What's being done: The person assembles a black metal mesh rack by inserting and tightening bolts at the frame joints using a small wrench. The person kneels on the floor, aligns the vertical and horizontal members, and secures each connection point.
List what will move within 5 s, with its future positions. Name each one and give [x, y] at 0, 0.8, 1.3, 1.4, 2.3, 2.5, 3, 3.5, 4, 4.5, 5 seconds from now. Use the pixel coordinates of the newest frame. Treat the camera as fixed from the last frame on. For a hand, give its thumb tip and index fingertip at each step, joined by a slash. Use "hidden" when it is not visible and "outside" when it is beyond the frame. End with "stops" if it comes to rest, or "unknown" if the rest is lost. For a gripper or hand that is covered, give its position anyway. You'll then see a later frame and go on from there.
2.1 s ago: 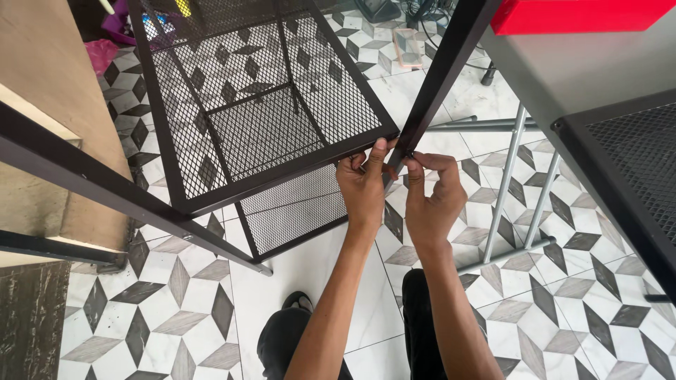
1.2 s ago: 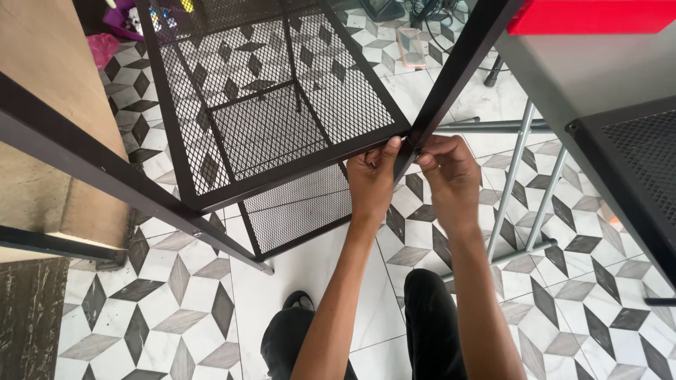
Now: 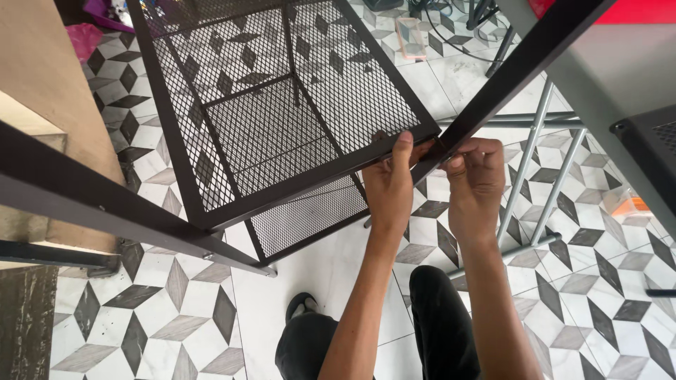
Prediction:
black metal mesh rack: [290, 108] [287, 114] [301, 111] [302, 110] [312, 112] [317, 109] [324, 108] [328, 109] [330, 108] stops
small metal bolt: [448, 157] [433, 157] hidden hidden hidden [442, 154] [444, 152] [447, 151] [447, 152] hidden hidden
small silver hex wrench: hidden hidden hidden hidden [385, 167] [390, 166] [396, 167] [396, 167] [398, 164] stops
left hand: [409, 135]/[419, 142] [428, 158]/[412, 138] [426, 154]/[404, 146] [425, 156]/[407, 143] [429, 155]/[416, 138] [430, 155]/[413, 143] [432, 155]/[415, 141] [434, 156]/[414, 134] [435, 154]/[414, 138] [433, 155]/[409, 142] [436, 159]/[413, 140]
right hand: [453, 155]/[461, 150] [439, 157]/[447, 160] [435, 152]/[442, 159] [435, 141]/[435, 158] [435, 141]/[425, 165] [439, 162]/[453, 160] [443, 160]/[452, 165] [445, 160]/[453, 157] [445, 157]/[456, 157] [444, 151]/[454, 157] [443, 146]/[449, 159]

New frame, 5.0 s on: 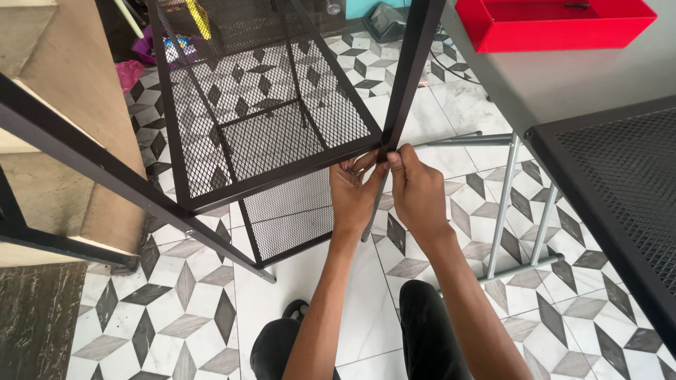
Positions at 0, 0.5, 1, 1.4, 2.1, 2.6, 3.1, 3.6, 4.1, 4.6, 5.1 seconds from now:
small metal bolt: hidden hidden [388, 156] [387, 157] [384, 158] [377, 157] [375, 158] [373, 157] [378, 157] stops
small silver hex wrench: [356, 172] [354, 173] [354, 172] [352, 173] [361, 210] [381, 184] [382, 184] [381, 180] [384, 179] [389, 179] [394, 179]
left hand: [386, 165]/[365, 148] [385, 164]/[362, 148] [384, 164]/[362, 144] [381, 165]/[361, 153] [340, 185]/[365, 193] [369, 177]/[391, 183] [372, 174]/[393, 182] [374, 171]/[391, 177] [379, 171]/[393, 170] [381, 170]/[393, 172] [386, 170]/[397, 169]
right hand: [390, 153]/[398, 165] [389, 158]/[396, 170] [387, 155]/[398, 170] [387, 155]/[391, 167] [377, 208]/[388, 197] [397, 196]/[398, 195] [395, 196]/[397, 194] [392, 196]/[396, 190] [390, 187]/[378, 198] [395, 191]/[385, 198] [395, 190]/[387, 202]

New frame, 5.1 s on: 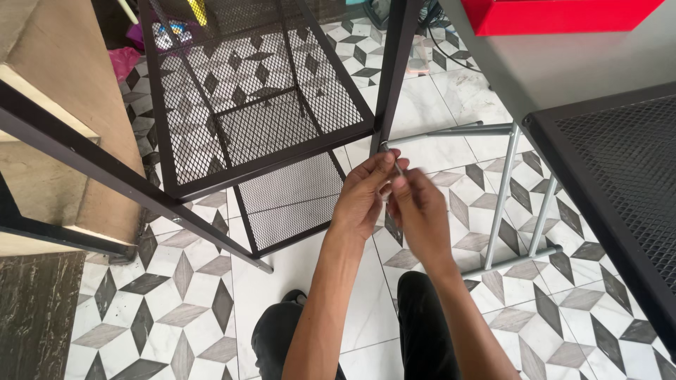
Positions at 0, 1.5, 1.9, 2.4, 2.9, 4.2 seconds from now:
right hand: [398, 177]/[389, 190] [424, 159]/[412, 189] [427, 162]/[413, 189] [432, 150]/[421, 153] [403, 177]/[413, 179] [403, 173]/[418, 186]

